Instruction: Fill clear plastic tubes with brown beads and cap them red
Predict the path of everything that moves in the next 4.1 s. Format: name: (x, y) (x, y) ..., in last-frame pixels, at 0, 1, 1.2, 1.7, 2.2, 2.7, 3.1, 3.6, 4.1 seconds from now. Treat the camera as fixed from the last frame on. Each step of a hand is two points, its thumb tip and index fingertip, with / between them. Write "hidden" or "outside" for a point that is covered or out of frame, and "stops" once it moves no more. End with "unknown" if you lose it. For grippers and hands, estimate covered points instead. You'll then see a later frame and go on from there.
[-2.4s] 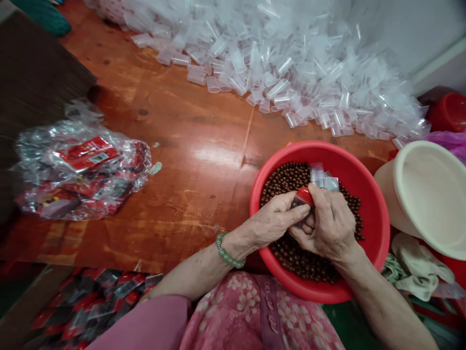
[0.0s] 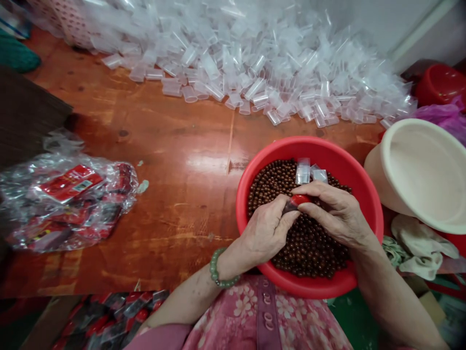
bead-filled clear tube with red cap: (296, 203) (287, 197) (288, 199) (287, 201) (289, 199) (305, 213) (301, 217) (308, 217) (308, 211)
left hand: (298, 212)/(295, 219) (294, 198)/(293, 211) (298, 203)/(296, 215) (301, 203)/(294, 217) (299, 206)/(301, 203) (302, 215)/(305, 204) (294, 217)/(297, 213) (312, 231)/(307, 207) (305, 221)/(304, 198)
right hand: (298, 205)/(289, 194) (276, 216)/(288, 175) (279, 215)/(288, 180) (276, 218)/(288, 187) (297, 222)/(285, 185) (310, 183)/(273, 195) (286, 190)/(274, 204) (310, 198)/(273, 186) (315, 174)/(276, 191)

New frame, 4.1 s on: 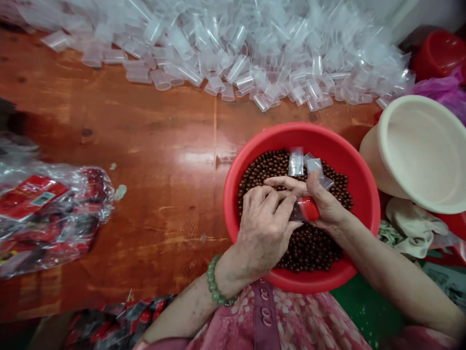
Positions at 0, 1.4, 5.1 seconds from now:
cream plastic bucket: (419, 153) (419, 153) (320, 261)
right hand: (308, 169)/(268, 188) (290, 187)/(268, 203) (331, 288)/(333, 288)

